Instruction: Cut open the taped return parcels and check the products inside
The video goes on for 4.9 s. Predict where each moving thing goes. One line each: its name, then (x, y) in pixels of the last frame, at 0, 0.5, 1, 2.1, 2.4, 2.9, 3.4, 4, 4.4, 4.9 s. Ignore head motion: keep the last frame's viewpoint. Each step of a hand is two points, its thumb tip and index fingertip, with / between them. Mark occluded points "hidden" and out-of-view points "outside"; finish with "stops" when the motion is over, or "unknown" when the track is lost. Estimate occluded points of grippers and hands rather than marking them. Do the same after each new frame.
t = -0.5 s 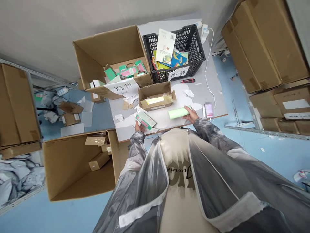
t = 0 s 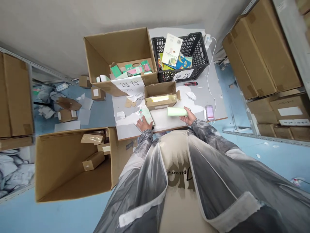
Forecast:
green and white product carton: (147, 116) (143, 118) (143, 118) (143, 118) (143, 118) (143, 118) (143, 118) (144, 120) (142, 121) (163, 114)
pale green bottle: (177, 112) (171, 117) (172, 123) (160, 117) (165, 125) (163, 129) (151, 142) (132, 150) (121, 150) (133, 129)
left hand: (152, 122)/(143, 116) (167, 123)/(162, 110) (175, 120)/(173, 114) (155, 110)/(154, 110) (156, 112)/(162, 116) (162, 132)/(159, 122) (147, 144)/(145, 137) (136, 153)/(132, 151) (126, 151)/(123, 149) (132, 138)/(128, 128)
right hand: (183, 105)/(183, 110) (175, 110)/(180, 111) (166, 133)/(167, 121) (171, 119)/(178, 129) (165, 134)/(168, 123) (155, 119)/(159, 125) unknown

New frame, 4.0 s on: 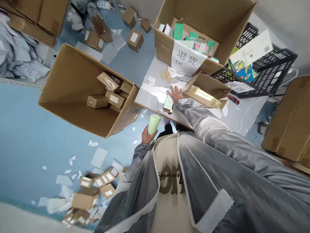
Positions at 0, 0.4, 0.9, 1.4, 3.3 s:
green and white product carton: (169, 102) (169, 101) (195, 111) (203, 116) (232, 46)
pale green bottle: (154, 125) (147, 119) (186, 114) (225, 123) hidden
left hand: (157, 131)/(152, 125) (153, 124)/(148, 120) (181, 124)/(180, 109) (216, 132)/(223, 121) (274, 54)/(260, 39)
right hand: (169, 93)/(169, 95) (172, 107)/(175, 97) (197, 120)/(207, 111) (213, 123)/(223, 114) (261, 63)/(279, 40)

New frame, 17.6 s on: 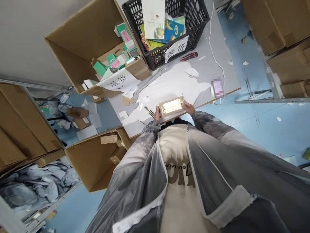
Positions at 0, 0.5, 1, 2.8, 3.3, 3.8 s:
taped brown parcel with white label: (172, 107) (173, 109) (170, 105) (174, 100) (172, 104) (174, 99)
right hand: (180, 103)/(179, 102) (182, 106)/(180, 104) (178, 100)/(180, 96) (180, 92)/(178, 96) (181, 92)/(179, 100) (184, 91)/(182, 93)

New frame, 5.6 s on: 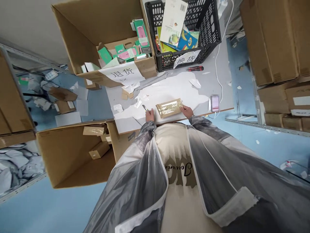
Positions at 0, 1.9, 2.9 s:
yellow and black utility knife: (146, 110) (173, 108) (167, 110)
left hand: (153, 109)/(151, 112) (172, 111)/(172, 107) (158, 115)/(159, 113)

